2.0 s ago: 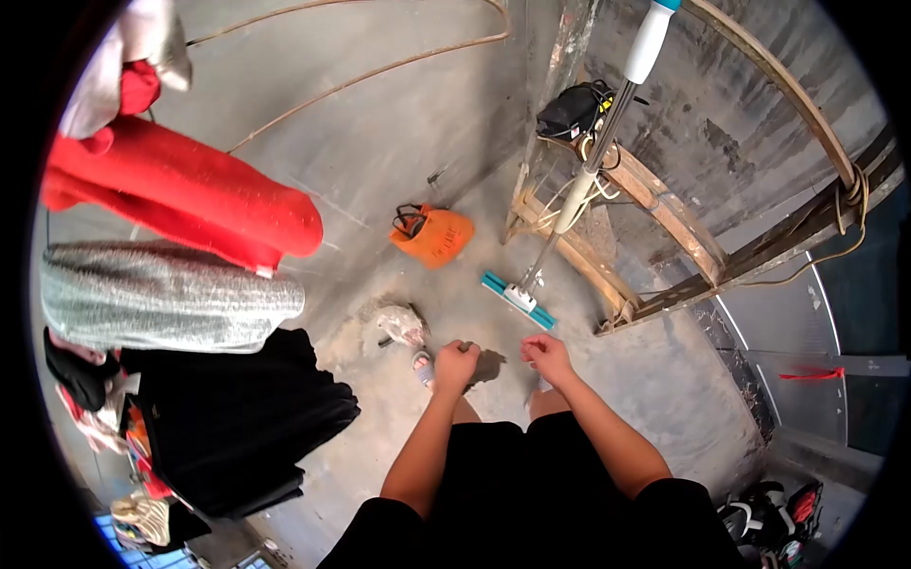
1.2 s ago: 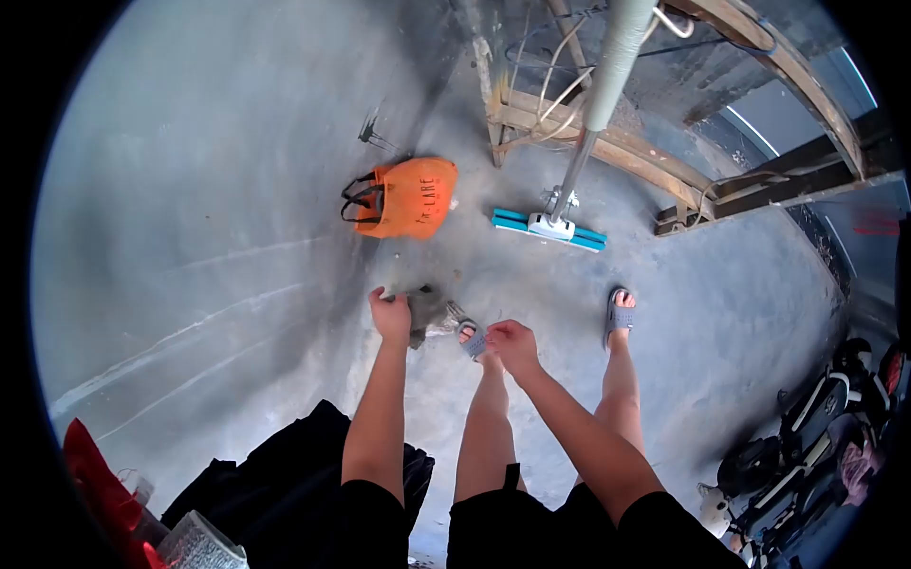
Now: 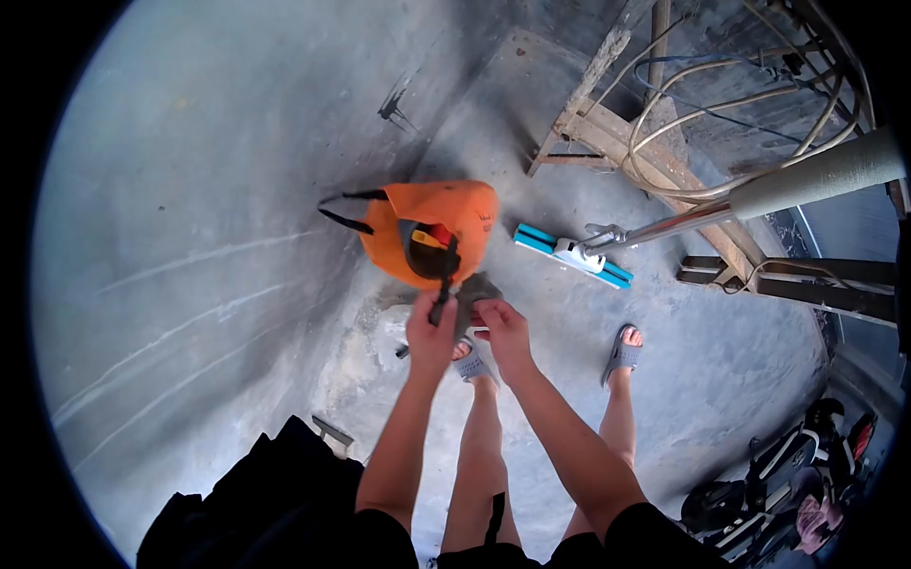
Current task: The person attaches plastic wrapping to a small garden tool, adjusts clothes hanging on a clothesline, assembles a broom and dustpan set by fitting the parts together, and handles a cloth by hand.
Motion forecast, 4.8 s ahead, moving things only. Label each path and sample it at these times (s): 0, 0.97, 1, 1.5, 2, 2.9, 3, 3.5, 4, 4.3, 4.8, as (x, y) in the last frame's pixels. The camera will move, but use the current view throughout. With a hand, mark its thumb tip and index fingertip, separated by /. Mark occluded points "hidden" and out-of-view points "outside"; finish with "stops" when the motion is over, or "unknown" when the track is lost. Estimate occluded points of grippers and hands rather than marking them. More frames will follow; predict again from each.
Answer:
orange tote bag: (431, 230) (567, 327) (566, 327) (562, 356) (573, 350) (805, 500) (811, 473) (844, 476) (860, 460) (881, 407) (836, 288)
dark gray rag: (473, 299) (556, 439) (554, 434) (523, 430) (521, 435) hidden hidden hidden (852, 430) (756, 464) (770, 358)
left hand: (451, 303)/(447, 299) (555, 427)/(546, 415) (550, 423)/(541, 413) (511, 407)/(498, 404) (509, 422)/(479, 397) unknown
right hand: (481, 308)/(474, 310) (607, 390)/(607, 392) (607, 386)/(607, 388) (602, 400)/(603, 396) (604, 431)/(603, 423) unknown

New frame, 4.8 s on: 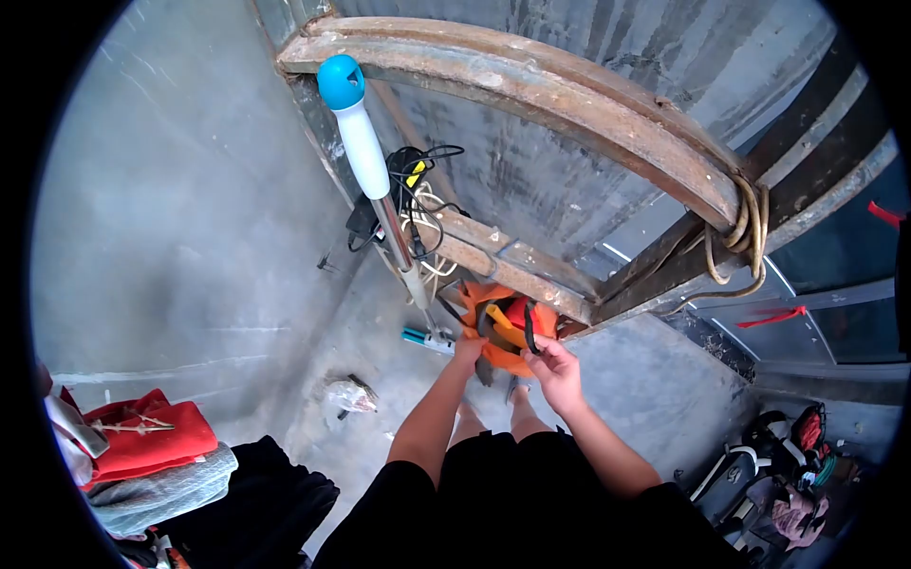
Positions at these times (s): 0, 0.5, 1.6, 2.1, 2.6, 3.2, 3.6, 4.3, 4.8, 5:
orange tote bag: (505, 324) (491, 311) (500, 311) (490, 311) stops
dark gray rag: (484, 371) hidden hidden hidden (438, 421) (411, 467) (401, 482) (461, 447) (629, 398) (666, 372)
teal and white mop: (400, 253) (400, 253) (400, 253) (400, 253) (400, 253) (407, 261) (428, 347) (693, 413) (749, 333) (734, 284)
left hand: (488, 336)/(480, 330) (480, 327)/(462, 320) (457, 314)/(451, 305) (437, 316)/(435, 313) (422, 416)/(415, 410) (392, 464)/(387, 458) (384, 472)/(381, 466) (473, 444)/(470, 434) (638, 390)/(638, 379) (668, 362)/(668, 353)
right hand: (530, 355)/(528, 337) (516, 332)/(510, 321) (505, 359)/(503, 329) (509, 357)/(507, 328) (473, 329)/(472, 315) (393, 272)/(419, 258) (408, 366)/(422, 350) (661, 424)/(659, 418) (733, 341)/(735, 340) (724, 294)/(725, 291)

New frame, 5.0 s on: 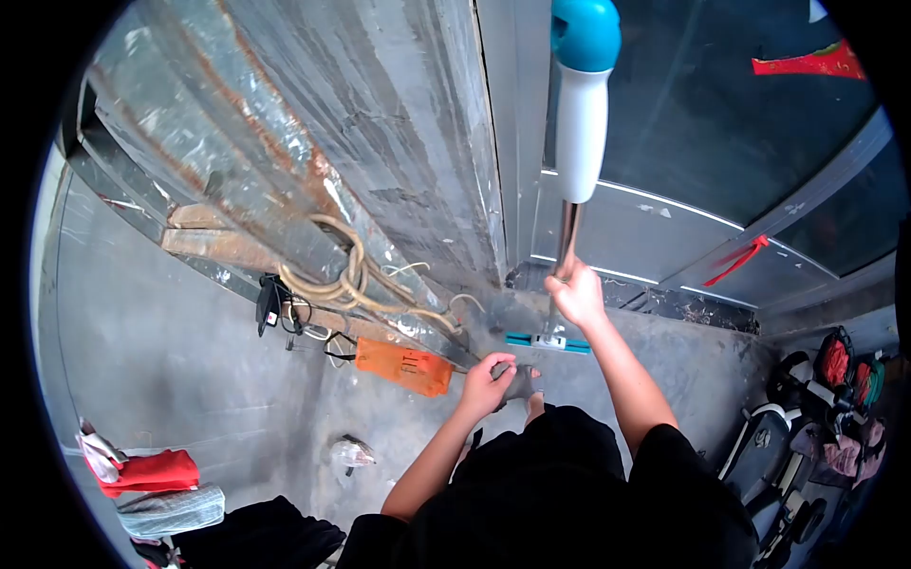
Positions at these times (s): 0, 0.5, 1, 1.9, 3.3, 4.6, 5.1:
dark gray rag: (515, 381) (502, 341) (501, 330) (424, 554) (319, 480) (371, 364) (377, 366)
teal and white mop: (565, 263) (445, 252) (464, 327) stops
left hand: (513, 371)/(512, 361) (502, 340)/(497, 333) (502, 336)/(496, 329) (427, 538)/(417, 530) (320, 479)/(335, 479) (379, 414)/(381, 412) (377, 420)/(380, 419)
right hand: (550, 280)/(561, 274) (444, 242)/(454, 233) (469, 250)/(482, 234) (414, 537)/(412, 527) (332, 480)/(332, 468) (378, 368)/(377, 358) (388, 376)/(384, 368)

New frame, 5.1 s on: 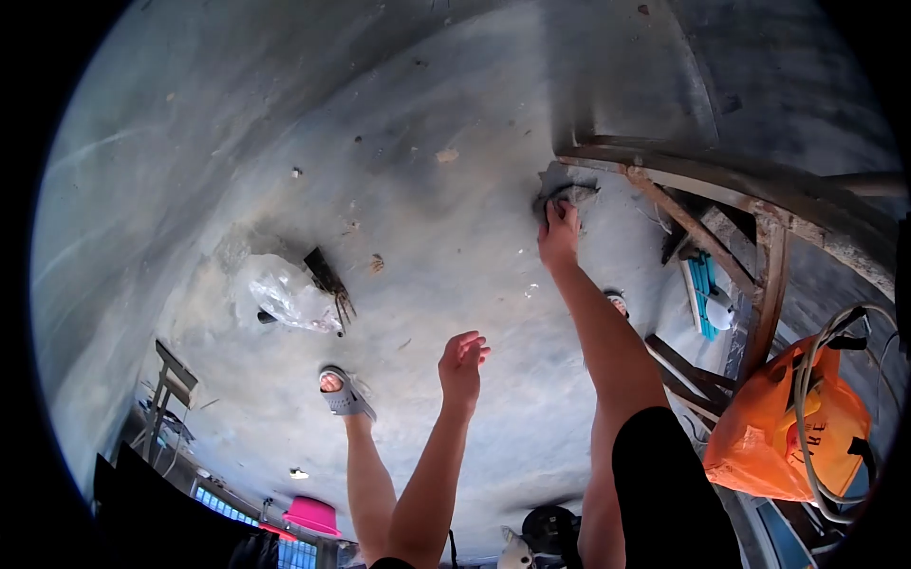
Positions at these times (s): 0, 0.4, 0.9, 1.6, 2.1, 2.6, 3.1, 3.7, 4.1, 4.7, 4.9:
dark gray rag: (561, 199) (540, 246) (455, 247) (421, 300) (395, 367) (366, 367) (406, 388) (486, 352) stops
clear plastic bag: (289, 294) (289, 294) (289, 294) (289, 294) (300, 331) (323, 342) (344, 344) (335, 351) (329, 379) (378, 465) (397, 444)
left hand: (474, 344)/(477, 335) (465, 365)/(468, 355) (399, 357)/(402, 348) (295, 318)/(269, 294) (327, 361)/(318, 352) (366, 391)/(363, 374) (324, 349)/(297, 339) (294, 361)/(307, 366) (283, 394)/(294, 405) (386, 505)/(345, 487) (423, 499)/(401, 476)
right hand: (542, 224)/(549, 200) (521, 278)/(519, 257) (438, 274)/(423, 250) (401, 324)/(420, 325) (387, 385)/(394, 361) (355, 385)/(331, 357) (391, 382)/(398, 372) (360, 358)/(368, 343) (371, 403)/(381, 390) (388, 512)/(362, 478) (420, 484)/(411, 469)

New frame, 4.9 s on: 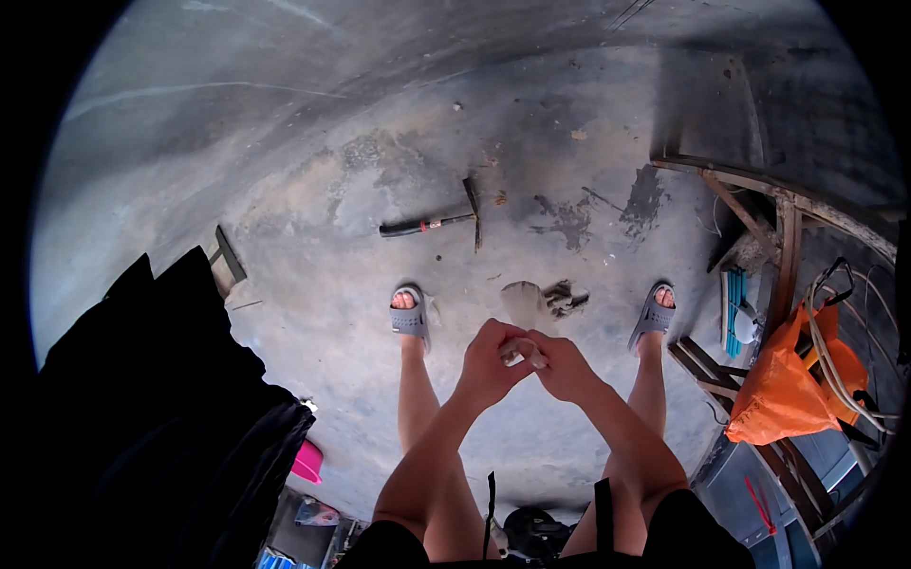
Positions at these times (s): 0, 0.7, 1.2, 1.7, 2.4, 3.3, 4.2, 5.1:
clear plastic bag: (522, 312) (540, 292) (525, 322) (555, 288) (549, 286) (534, 292) (526, 277) (560, 256)
left hand: (537, 362)/(521, 338) (528, 307)/(549, 308) (537, 370)/(526, 364) (471, 338)/(453, 345) (546, 330)/(561, 300) (515, 355)/(516, 343) (512, 320)/(511, 317) (440, 238)/(433, 224)
right hand: (524, 359)/(519, 344) (555, 334)/(561, 329) (558, 363)/(568, 360) (633, 350)/(640, 349) (537, 349)/(534, 332) (542, 347)/(542, 341) (541, 305)/(537, 301) (576, 296)/(577, 291)

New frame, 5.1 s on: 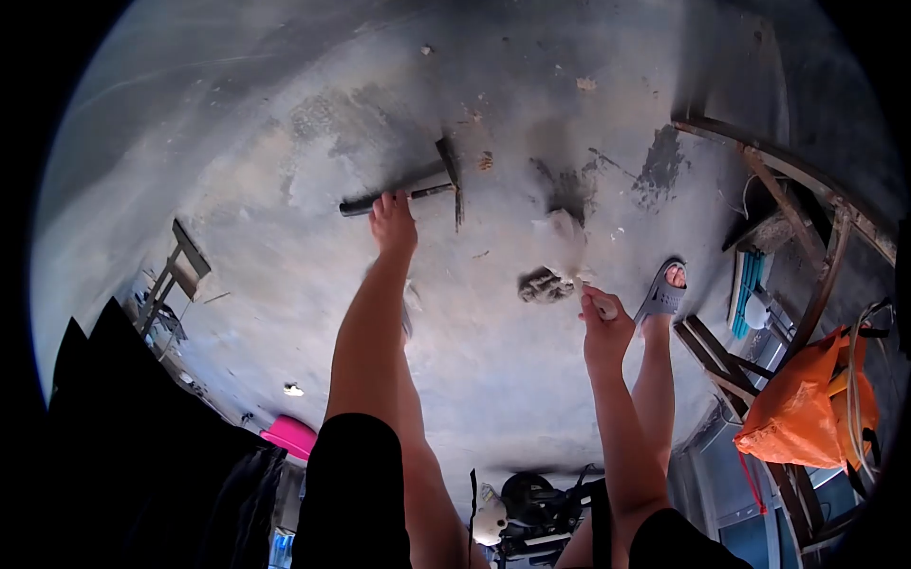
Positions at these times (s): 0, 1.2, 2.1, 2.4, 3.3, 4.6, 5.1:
small black-handled garden hoe: (401, 198) (812, 534) hidden hidden hidden hidden hidden
left hand: (412, 215)/(403, 198) (777, 517)/(786, 484) unknown

